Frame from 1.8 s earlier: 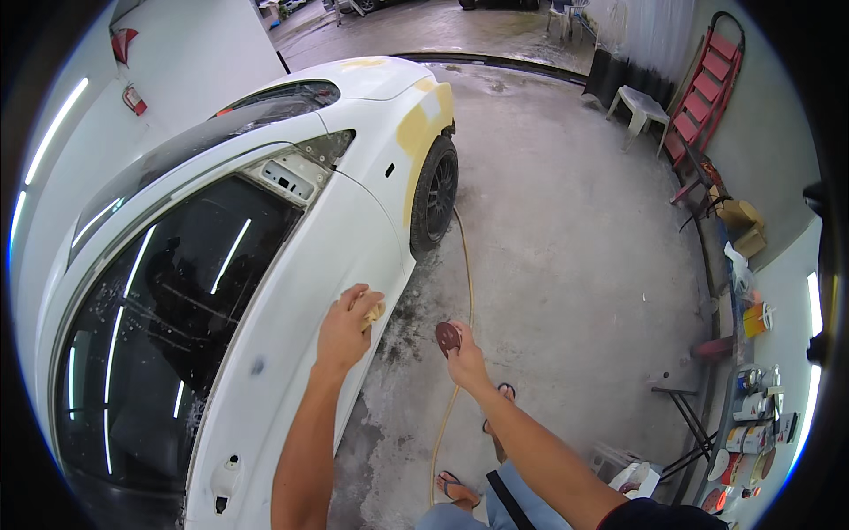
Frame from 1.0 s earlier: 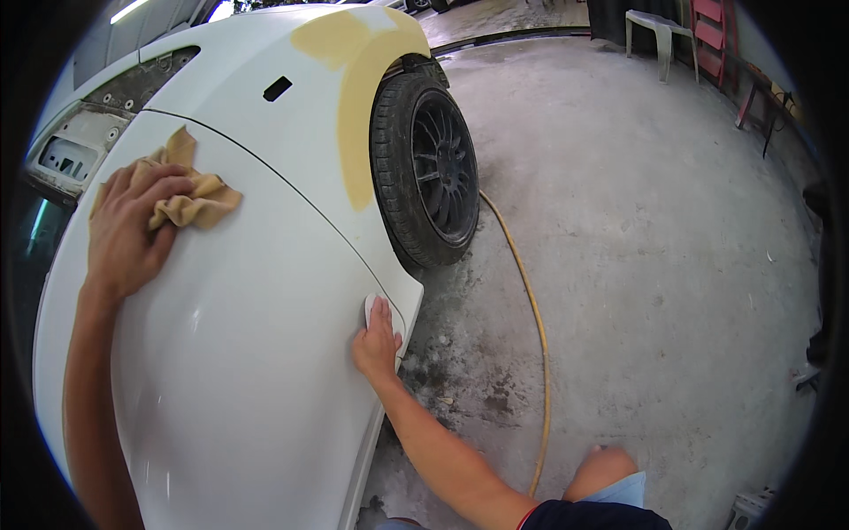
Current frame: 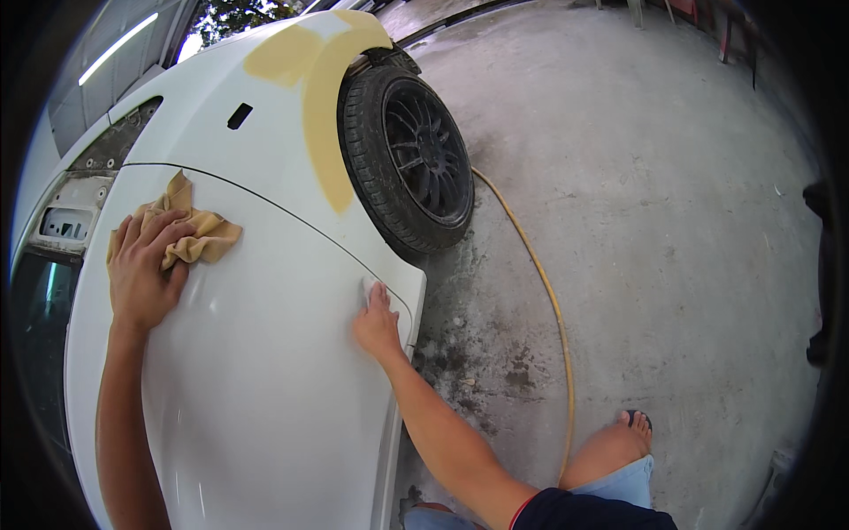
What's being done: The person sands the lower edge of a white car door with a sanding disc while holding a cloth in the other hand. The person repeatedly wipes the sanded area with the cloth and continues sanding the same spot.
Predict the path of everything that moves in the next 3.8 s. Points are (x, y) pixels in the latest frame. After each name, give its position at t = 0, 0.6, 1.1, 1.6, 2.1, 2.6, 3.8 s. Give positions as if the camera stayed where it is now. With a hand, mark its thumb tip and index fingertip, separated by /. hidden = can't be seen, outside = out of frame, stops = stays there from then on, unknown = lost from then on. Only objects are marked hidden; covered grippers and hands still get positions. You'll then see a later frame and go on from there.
tan cloth: (186, 231) (184, 229) (186, 227) (192, 225) (194, 224) (139, 239) (142, 239)
red and white sanding disc: (375, 297) (368, 300) (373, 294) (373, 300) (372, 301) (371, 297) (363, 309)
left hand: (170, 260)/(180, 231) (170, 260)/(179, 229) (175, 256)/(181, 225) (183, 251)/(190, 223) (180, 253)/(187, 224) (124, 270)/(127, 241) (122, 272)/(126, 240)
right hand: (357, 309)/(375, 281) (365, 323)/(377, 284) (369, 322)/(375, 279) (369, 322)/(380, 283) (361, 321)/(371, 280) stops

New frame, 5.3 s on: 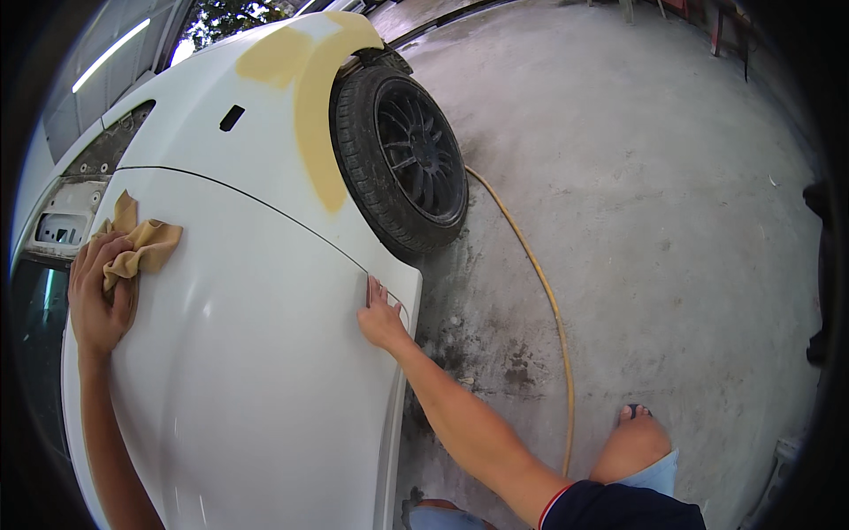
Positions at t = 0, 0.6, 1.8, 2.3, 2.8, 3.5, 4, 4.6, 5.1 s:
red and white sanding disc: (377, 294) (385, 305) (350, 280) (366, 283) (374, 291) (380, 301) (348, 291) (377, 303) (383, 305)
right hand: (364, 315)/(377, 277) (370, 324)/(378, 287) (347, 307)/(361, 266) (359, 309)/(369, 269) (363, 312)/(371, 275) (365, 320)/(380, 288) (348, 321)/(350, 279) (368, 327)/(381, 289) (370, 328)/(381, 288)

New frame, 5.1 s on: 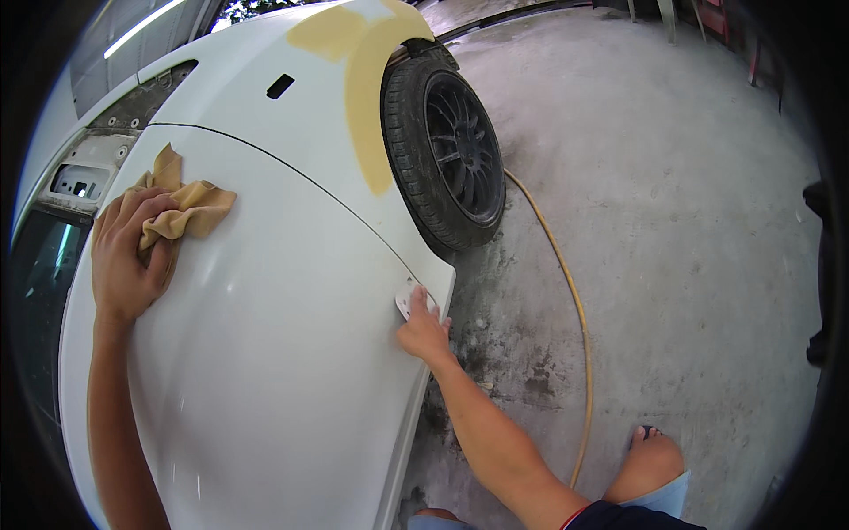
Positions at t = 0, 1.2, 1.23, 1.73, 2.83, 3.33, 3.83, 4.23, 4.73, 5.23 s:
red and white sanding disc: (415, 299) (397, 301) (396, 302) (402, 297) hidden (412, 296) (400, 296) (412, 300) stops

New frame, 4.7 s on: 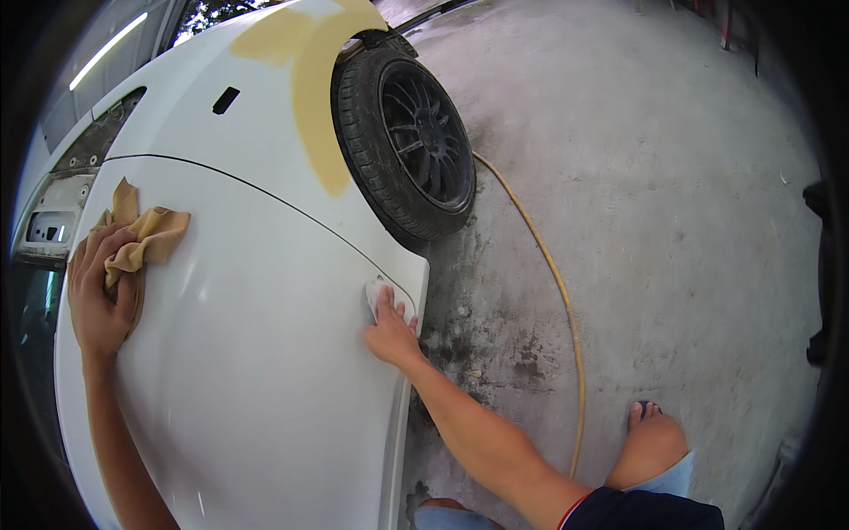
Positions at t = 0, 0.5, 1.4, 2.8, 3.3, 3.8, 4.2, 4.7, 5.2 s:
red and white sanding disc: (382, 299) (387, 296) (373, 288) (397, 259) (395, 259) (388, 249) (439, 290) (419, 281) (388, 296)
right hand: (361, 320)/(375, 280) (365, 320)/(381, 281) (363, 321)/(376, 276) (395, 288)/(389, 241) (390, 286)/(383, 236) (394, 279)/(389, 235) (431, 300)/(444, 277) (414, 277)/(426, 285) (378, 310)/(386, 277)

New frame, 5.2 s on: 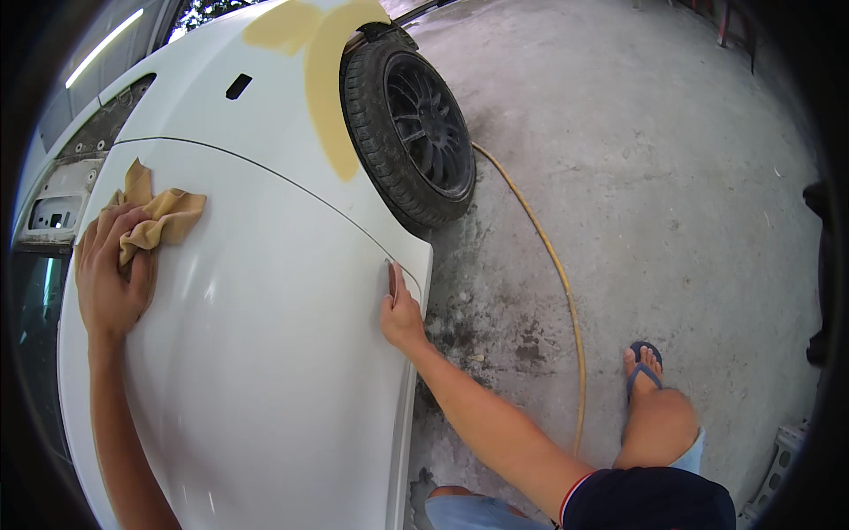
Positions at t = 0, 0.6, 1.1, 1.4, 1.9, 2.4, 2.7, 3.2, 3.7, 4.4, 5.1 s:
red and white sanding disc: (394, 281) (389, 284) (396, 284) (401, 281) (400, 276) (399, 278) (398, 277) (394, 278) (394, 279) (400, 278) (392, 264)
left hand: (133, 248)/(135, 216) (134, 253)/(138, 220) (138, 256)/(139, 222) (145, 254)/(145, 222) (150, 253)/(149, 220) (149, 259)/(148, 224) (150, 259)/(150, 224) (147, 255)/(146, 223) stops
right hand: (384, 295)/(392, 263) (371, 299)/(380, 269) (385, 307)/(391, 269) (393, 303)/(394, 264) (389, 300)/(393, 261) (389, 297)/(394, 262) (398, 306)/(400, 268) (390, 307)/(392, 266) (392, 305)/(397, 267) (392, 294)/(397, 262) (390, 287)/(392, 254)

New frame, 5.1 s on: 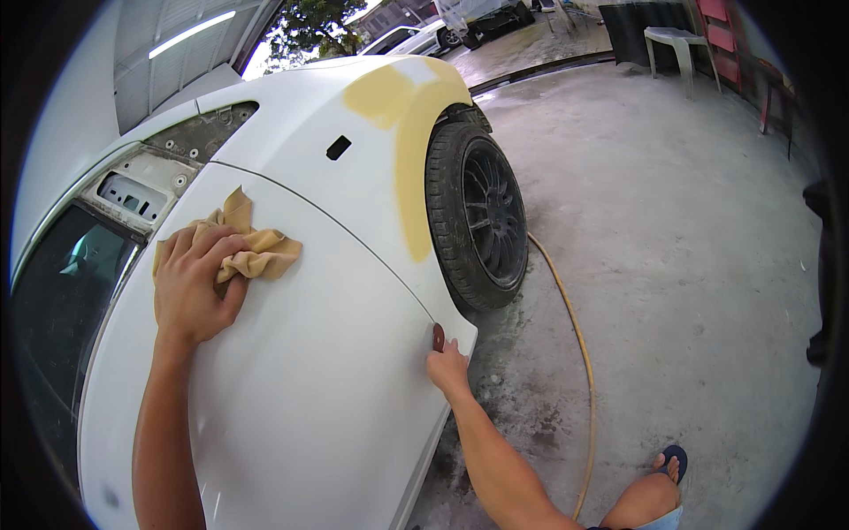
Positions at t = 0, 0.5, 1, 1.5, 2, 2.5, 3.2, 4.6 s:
red and white sanding disc: (439, 338) (432, 340) (429, 340) (438, 344) (435, 343) (437, 349) (409, 330) (435, 358)
right hand: (434, 359)/(440, 329) (427, 362)/(437, 328) (426, 366)/(434, 333) (431, 361)/(441, 334) (418, 359)/(432, 327) (419, 361)/(434, 329) (414, 361)/(430, 321) (422, 361)/(436, 341)

